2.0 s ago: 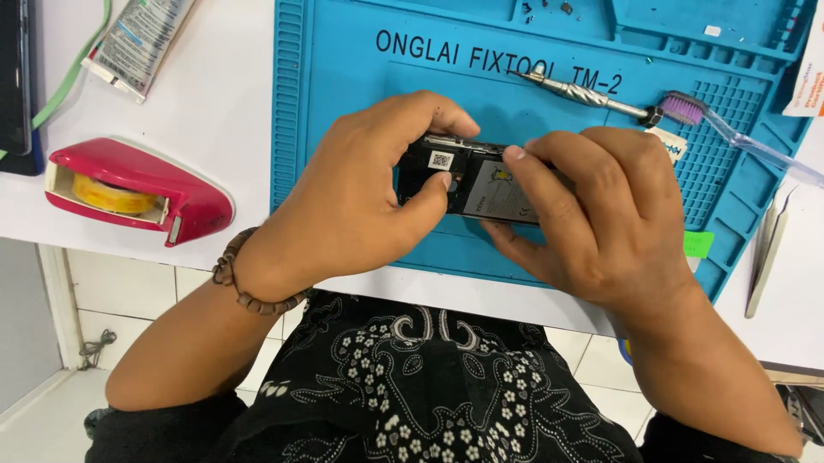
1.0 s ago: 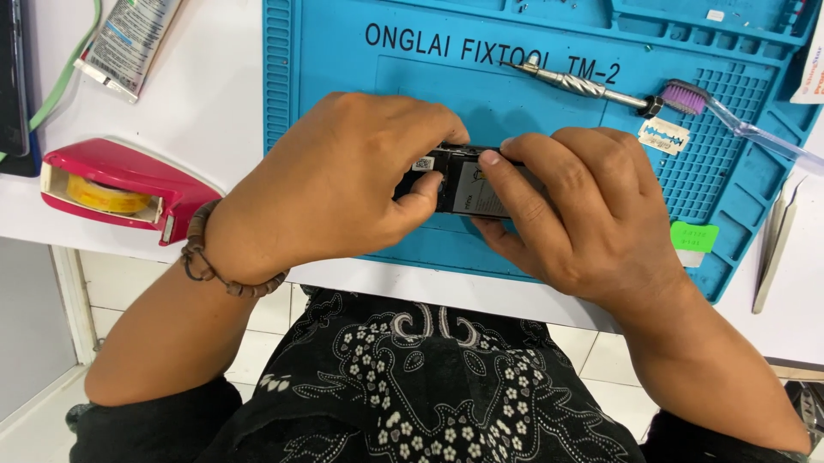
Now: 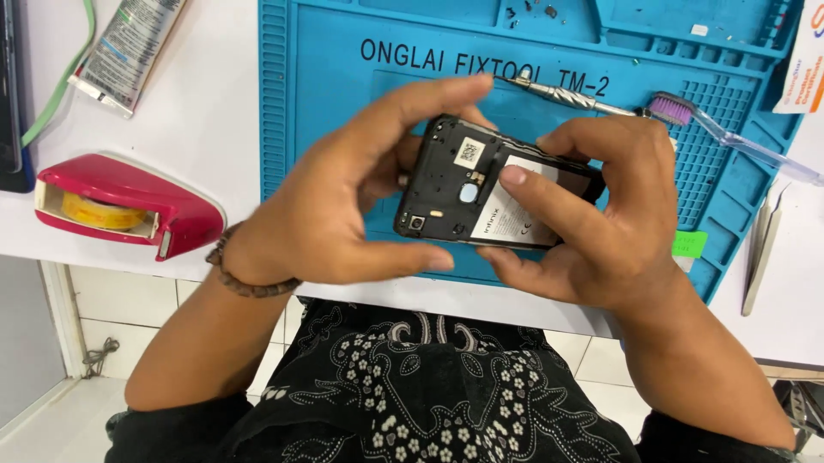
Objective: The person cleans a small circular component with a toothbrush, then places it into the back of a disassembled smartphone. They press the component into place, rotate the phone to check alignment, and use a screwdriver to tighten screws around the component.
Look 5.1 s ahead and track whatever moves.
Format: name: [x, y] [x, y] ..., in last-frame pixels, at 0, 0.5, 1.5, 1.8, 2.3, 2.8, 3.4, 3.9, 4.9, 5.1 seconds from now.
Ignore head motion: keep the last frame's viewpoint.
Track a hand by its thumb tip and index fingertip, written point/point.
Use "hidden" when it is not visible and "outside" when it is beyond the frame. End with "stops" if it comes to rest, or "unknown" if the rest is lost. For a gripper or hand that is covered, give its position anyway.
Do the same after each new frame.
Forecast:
black smartphone with back cover removed: [500, 188] [492, 189] [490, 192] [491, 182] [476, 187] [471, 188] [470, 188] [461, 189] stops
left hand: [452, 264]/[477, 90] [458, 273]/[481, 109] [463, 268]/[463, 92] [447, 275]/[451, 65] [417, 139]/[407, 62] [442, 178]/[438, 107] [447, 187]/[440, 104] [434, 184]/[440, 103] [405, 165]/[415, 141] [420, 185]/[424, 163]
right hand: [485, 246]/[510, 177] [479, 250]/[499, 178] [466, 242]/[486, 176] [470, 234]/[514, 150] [450, 227]/[477, 163] [448, 229]/[468, 164] [453, 225]/[468, 162] [582, 48]/[593, 37] [492, 148]/[497, 158] [470, 171]/[474, 181]

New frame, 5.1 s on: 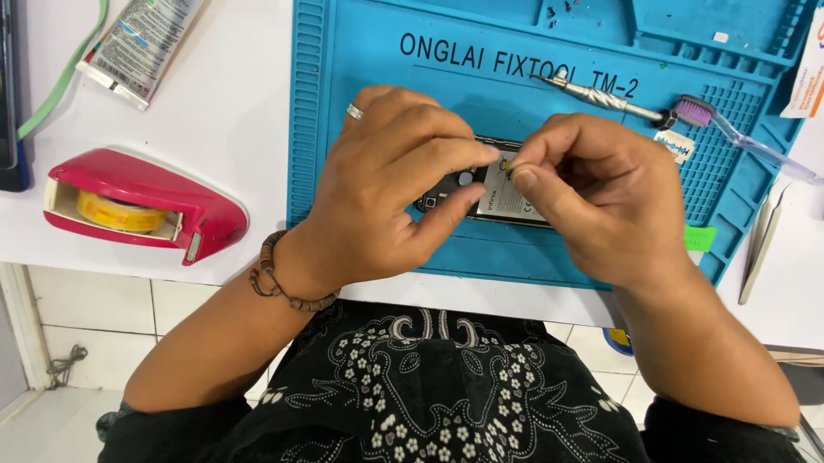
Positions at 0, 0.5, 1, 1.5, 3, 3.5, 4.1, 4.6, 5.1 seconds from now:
left hand: [485, 180]/[489, 158] [487, 168]/[487, 172] [471, 159]/[468, 178] [465, 161]/[453, 174] [417, 140]/[425, 165] [427, 154]/[427, 170] [451, 157]/[434, 172] [439, 166]/[434, 173] [463, 172]/[457, 169]
right hand: [518, 166]/[522, 176] [501, 168]/[502, 177] [491, 170]/[500, 182] [486, 164]/[492, 168] [481, 153]/[489, 146] [484, 173]/[473, 167] [479, 166]/[470, 167] [505, 167]/[502, 161] [513, 162]/[507, 162]

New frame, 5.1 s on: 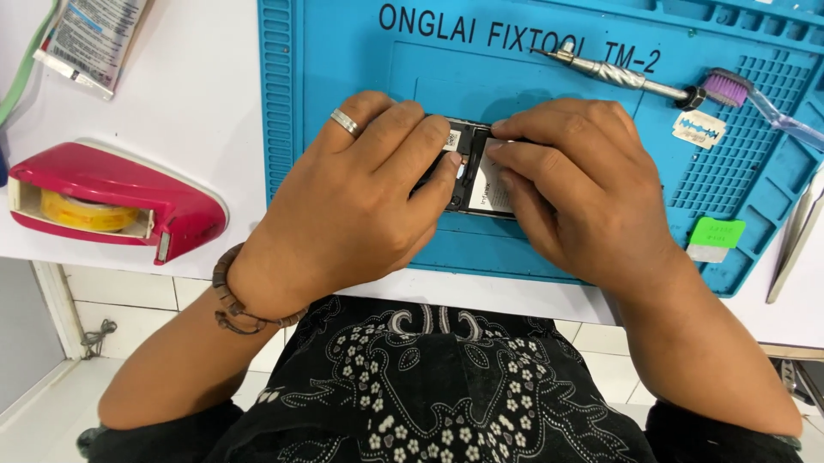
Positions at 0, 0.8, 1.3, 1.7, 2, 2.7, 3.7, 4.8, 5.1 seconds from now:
silver precision screwdriver: hidden [664, 70] [774, 10] [750, 14] [753, 12] outside [690, 85] [675, 80] [673, 84]
left hand: [447, 167]/[442, 163] [418, 172]/[429, 152] [390, 138]/[408, 123] [391, 128]/[408, 117] [392, 124]/[409, 113] [391, 126]/[408, 119] [512, 100]/[504, 96] [528, 124]/[545, 108] [528, 121]/[538, 117]
right hand: [506, 155]/[499, 154] [672, 85]/[689, 75] outside [752, 5]/outside [771, 11]/outside outside [688, 74]/[777, 48] [706, 64]/[754, 28] [701, 66]/[754, 38]

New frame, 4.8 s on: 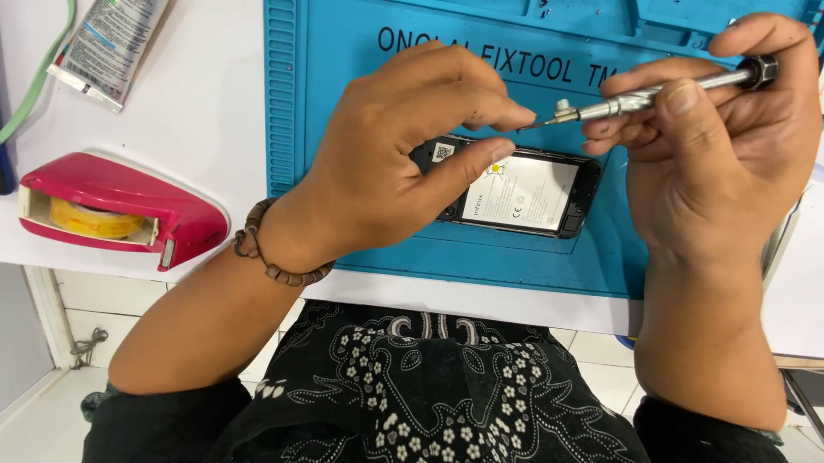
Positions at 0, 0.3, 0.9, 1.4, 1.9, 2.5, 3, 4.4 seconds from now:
silver precision screwdriver: [650, 99] [649, 102] [659, 122] [678, 164] [671, 164] [669, 163] [665, 166] [553, 181]
left hand: [515, 139]/[529, 124] [515, 136]/[523, 133] [514, 131]/[520, 128] [513, 150]/[527, 141] [511, 146]/[524, 137] [510, 144]/[521, 136] [509, 137]/[518, 137] [436, 242]/[427, 198]
right hand: [677, 85]/[720, 53] [673, 87]/[719, 63] [641, 128]/[735, 112] [689, 176]/[770, 162] [679, 175]/[761, 167] [677, 173]/[753, 152] [661, 177]/[735, 169] [521, 175]/[591, 160]

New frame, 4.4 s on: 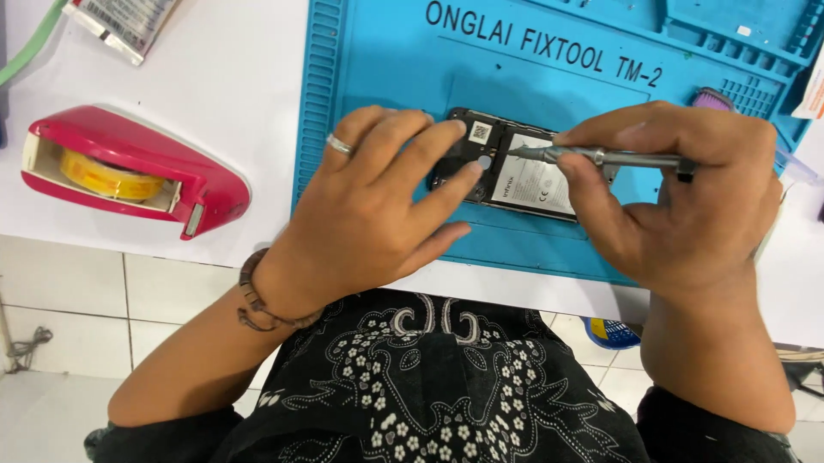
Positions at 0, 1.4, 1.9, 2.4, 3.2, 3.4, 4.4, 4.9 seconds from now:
silver precision screwdriver: [600, 157] [525, 155] [532, 153] [537, 157] [615, 150] [749, 63] [617, 81] [655, 114]
tiny black screw: [497, 67] [497, 67] [497, 67] [497, 67] [497, 67] [497, 67] [497, 67] [499, 105]
left hand: [475, 217]/[471, 172] [479, 215]/[476, 162] [479, 212]/[474, 161] [481, 205]/[473, 163] [477, 217]/[473, 164] [479, 224]/[487, 155] [480, 189]/[464, 140] [470, 135]/[499, 99]
right hand: [566, 152]/[642, 136] [522, 142]/[554, 155] [504, 153]/[566, 154] [487, 196]/[570, 145] [586, 146]/[649, 123] [809, 93]/[790, 48] [605, 79]/[666, 66] [655, 100]/[732, 89]

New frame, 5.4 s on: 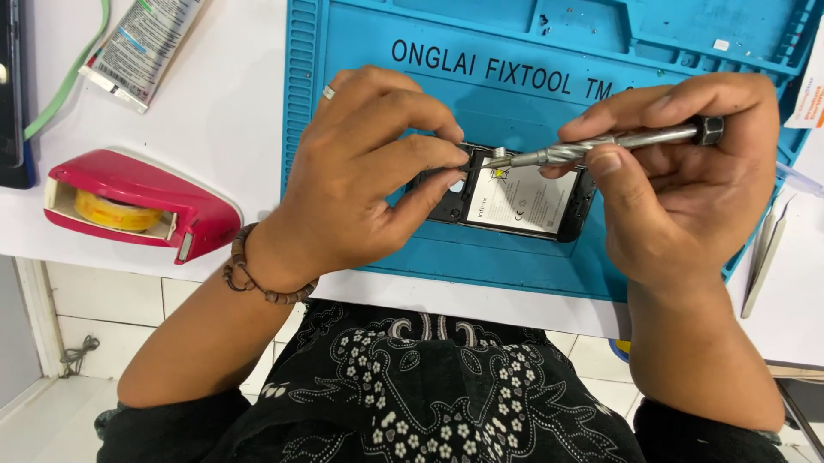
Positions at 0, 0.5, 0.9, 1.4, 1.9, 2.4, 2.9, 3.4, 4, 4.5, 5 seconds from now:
black smartphone with back cover removed: [500, 192] [500, 192] [500, 192] [500, 192] [500, 192] [496, 194] [493, 193] [494, 193] [491, 191] [489, 205] [495, 203]
silver precision screwdriver: [595, 148] [590, 155] [582, 164] [556, 161] [517, 138] [504, 134] [480, 139] [482, 138] [486, 125] [478, 111] [467, 103]
tiny black screw: [466, 168] [465, 174] [459, 167] [445, 154] hidden hidden hidden hidden hidden hidden hidden
left hand: [463, 155]/[451, 163] [453, 158]/[446, 175] [453, 151]/[442, 167] [435, 146]/[424, 162] [412, 158]/[395, 140] [424, 165]/[401, 152] [422, 160]/[409, 145] [423, 162]/[410, 145] [424, 151]/[412, 150] [431, 166]/[433, 157] [436, 174]/[431, 159]
right hand: [600, 138]/[665, 115] [595, 147]/[656, 126] [582, 157]/[650, 147] [537, 161]/[613, 143] [495, 120]/[546, 100] [484, 118]/[504, 115] [421, 164]/[480, 105] [448, 121]/[470, 102] [456, 120]/[479, 98] [455, 123]/[467, 103] [450, 120]/[468, 102]

